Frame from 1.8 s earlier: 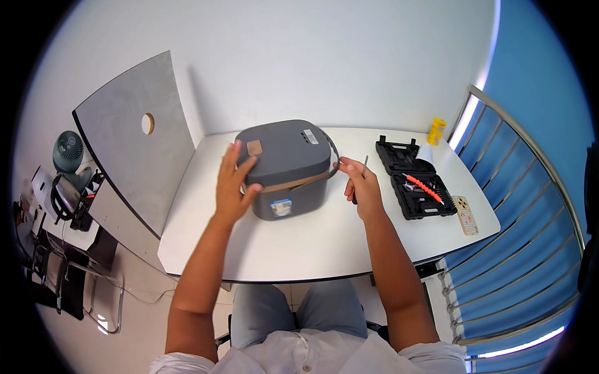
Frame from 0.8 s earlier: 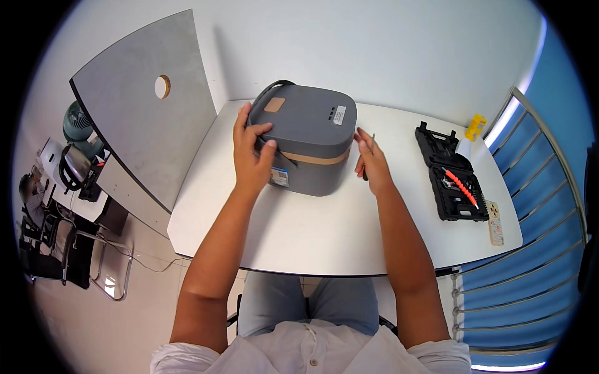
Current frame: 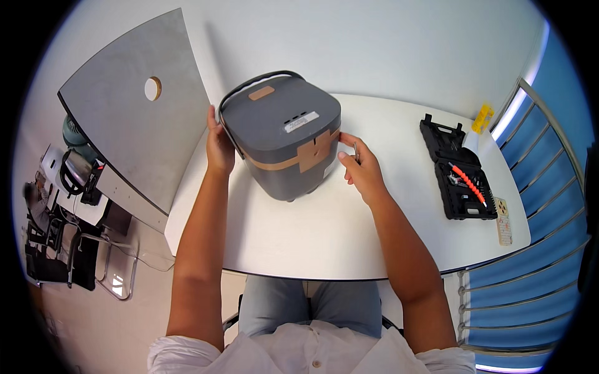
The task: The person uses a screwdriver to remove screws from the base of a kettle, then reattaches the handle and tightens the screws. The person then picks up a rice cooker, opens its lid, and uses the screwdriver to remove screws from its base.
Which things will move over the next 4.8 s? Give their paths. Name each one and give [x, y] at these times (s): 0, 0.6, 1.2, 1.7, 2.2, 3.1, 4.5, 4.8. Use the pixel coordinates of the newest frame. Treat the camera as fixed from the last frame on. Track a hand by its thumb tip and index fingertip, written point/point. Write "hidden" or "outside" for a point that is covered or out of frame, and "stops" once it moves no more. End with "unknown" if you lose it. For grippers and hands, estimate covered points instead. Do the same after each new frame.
black-handled screwdriver: [357, 157] [365, 147] [338, 173] [338, 173] [335, 172] [340, 170] [337, 167] [336, 166]
left hand: [215, 122]/[212, 105] [300, 118]/[299, 96] [295, 116]/[297, 98] [295, 116]/[296, 97] [298, 121]/[297, 101] stops
right hand: [340, 156]/[343, 136] [357, 159]/[353, 133] [345, 181]/[346, 176] [344, 183]/[346, 178] [347, 183]/[346, 180] [344, 171]/[346, 188] [340, 166]/[343, 186] [337, 168]/[346, 182]

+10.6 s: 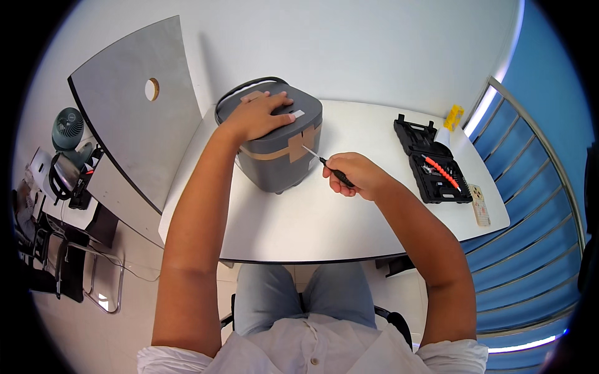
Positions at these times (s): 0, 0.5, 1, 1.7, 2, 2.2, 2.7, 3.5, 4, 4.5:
right hand: [331, 163]/[330, 177] [329, 166]/[339, 173] [327, 167]/[333, 168] [327, 164]/[335, 165] [330, 162]/[336, 156] [331, 166]/[336, 164] [327, 169]/[334, 164] [326, 170]/[334, 168] [332, 168]/[338, 164] [326, 174]/[334, 169]

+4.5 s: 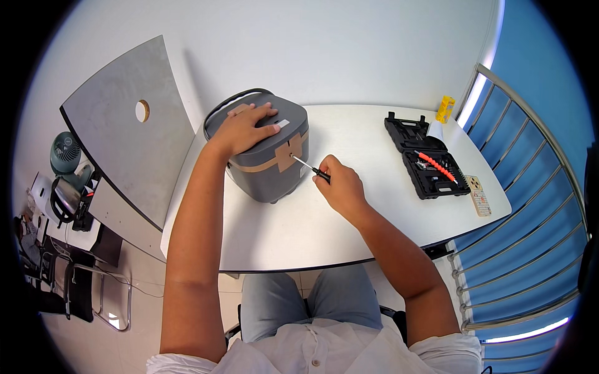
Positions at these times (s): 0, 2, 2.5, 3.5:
black-handled screwdriver: [315, 170] [309, 152] [361, 163] [312, 108]
right hand: [317, 180]/[326, 174] [305, 156]/[309, 160] [365, 167]/[366, 165] [302, 108]/[302, 105]

